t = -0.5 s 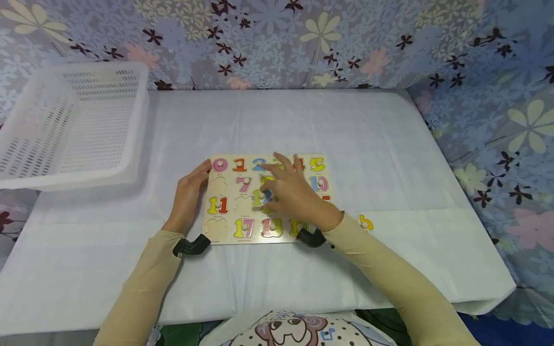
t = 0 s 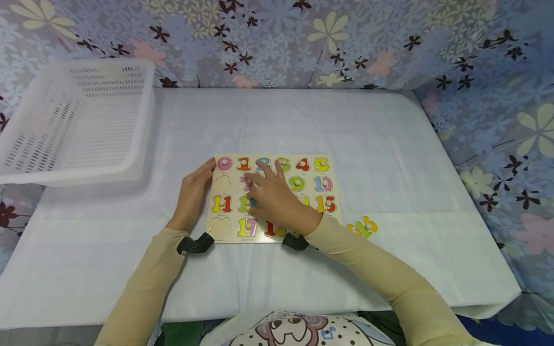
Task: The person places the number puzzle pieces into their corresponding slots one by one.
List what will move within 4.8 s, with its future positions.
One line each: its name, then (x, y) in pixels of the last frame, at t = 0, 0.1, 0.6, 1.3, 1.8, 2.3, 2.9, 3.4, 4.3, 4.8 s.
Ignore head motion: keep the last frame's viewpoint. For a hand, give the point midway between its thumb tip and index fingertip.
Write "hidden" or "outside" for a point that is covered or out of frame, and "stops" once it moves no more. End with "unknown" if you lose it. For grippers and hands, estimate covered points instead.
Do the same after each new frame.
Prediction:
green and yellow number 16 puzzle piece: (366, 227) (366, 227) (367, 227) (369, 226) (335, 202) (226, 226) (219, 228) stops
right hand: (257, 208) (256, 209) (327, 200) (374, 228) (341, 206) (237, 229) (229, 231) (230, 227) (228, 226) (322, 218)

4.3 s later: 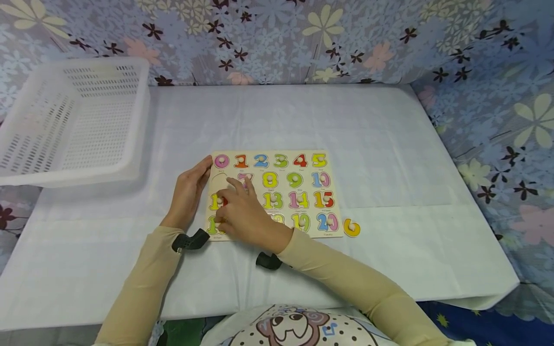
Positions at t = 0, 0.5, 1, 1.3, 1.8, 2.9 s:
yellow number 6 puzzle piece: (351, 228) (351, 228) (351, 228) (358, 210) (230, 177) (217, 182)
right hand: (226, 223) (319, 214) (357, 228) (358, 213) (244, 181) (226, 179)

